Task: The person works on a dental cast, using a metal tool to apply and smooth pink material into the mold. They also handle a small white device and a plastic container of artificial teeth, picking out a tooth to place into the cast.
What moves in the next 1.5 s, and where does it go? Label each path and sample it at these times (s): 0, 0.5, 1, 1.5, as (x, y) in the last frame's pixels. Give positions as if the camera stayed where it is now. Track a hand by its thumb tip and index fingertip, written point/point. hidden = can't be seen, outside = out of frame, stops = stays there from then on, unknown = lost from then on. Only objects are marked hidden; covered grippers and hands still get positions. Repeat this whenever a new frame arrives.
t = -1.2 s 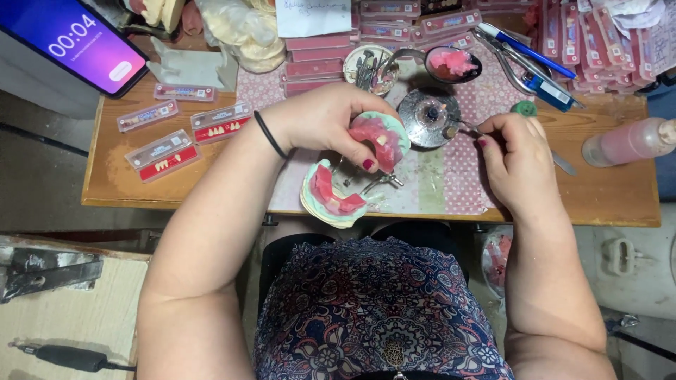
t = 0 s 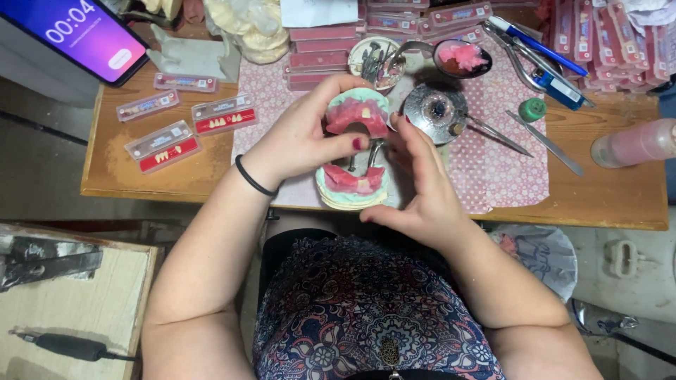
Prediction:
hinged dental cast with pink wax: (354, 150) (357, 159) (357, 169) (360, 165)
left hand: (371, 141)/(372, 88) (349, 162)/(364, 106) (351, 179)/(364, 125) (354, 177)/(364, 120)
right hand: (365, 220)/(405, 119) (375, 209)/(402, 131) (367, 210)/(393, 142) (372, 206)/(391, 165)

